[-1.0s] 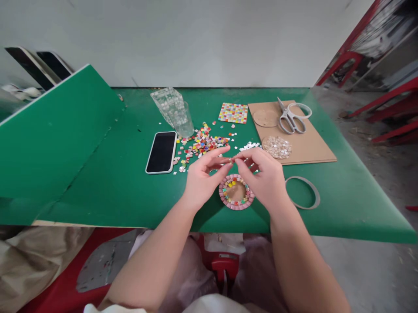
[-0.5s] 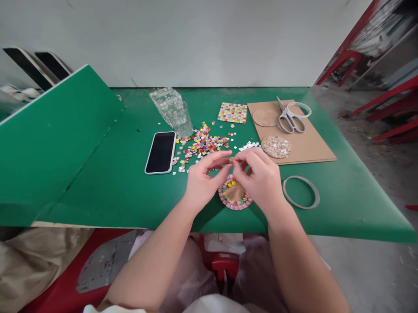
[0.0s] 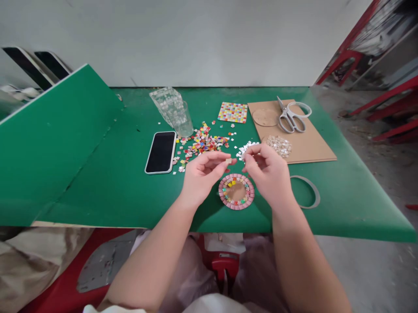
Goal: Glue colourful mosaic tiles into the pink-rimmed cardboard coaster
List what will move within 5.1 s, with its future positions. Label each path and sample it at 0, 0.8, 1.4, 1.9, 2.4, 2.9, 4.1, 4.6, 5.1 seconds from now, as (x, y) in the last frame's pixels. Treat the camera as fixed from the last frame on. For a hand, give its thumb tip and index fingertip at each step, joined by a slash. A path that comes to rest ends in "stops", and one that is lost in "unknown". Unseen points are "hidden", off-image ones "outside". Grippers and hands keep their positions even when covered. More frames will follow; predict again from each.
small yellow mosaic tile: (229, 161) (231, 161) (232, 163) (230, 164) (231, 164) (232, 168) (235, 182) stops
left hand: (229, 163)/(229, 158) (231, 164)/(231, 153) (230, 165)/(228, 146) (231, 165)/(226, 140) (228, 162)/(224, 144) (227, 162)/(228, 146) (224, 177)/(235, 179) (224, 178)/(235, 181) (223, 179)/(233, 183)
right hand: (246, 158)/(245, 160) (238, 163)/(233, 161) (238, 163)/(233, 154) (230, 166)/(228, 160) (232, 168)/(225, 160) (236, 169)/(229, 164) (239, 182)/(237, 181) (239, 182)/(239, 183) (239, 182)/(241, 186)

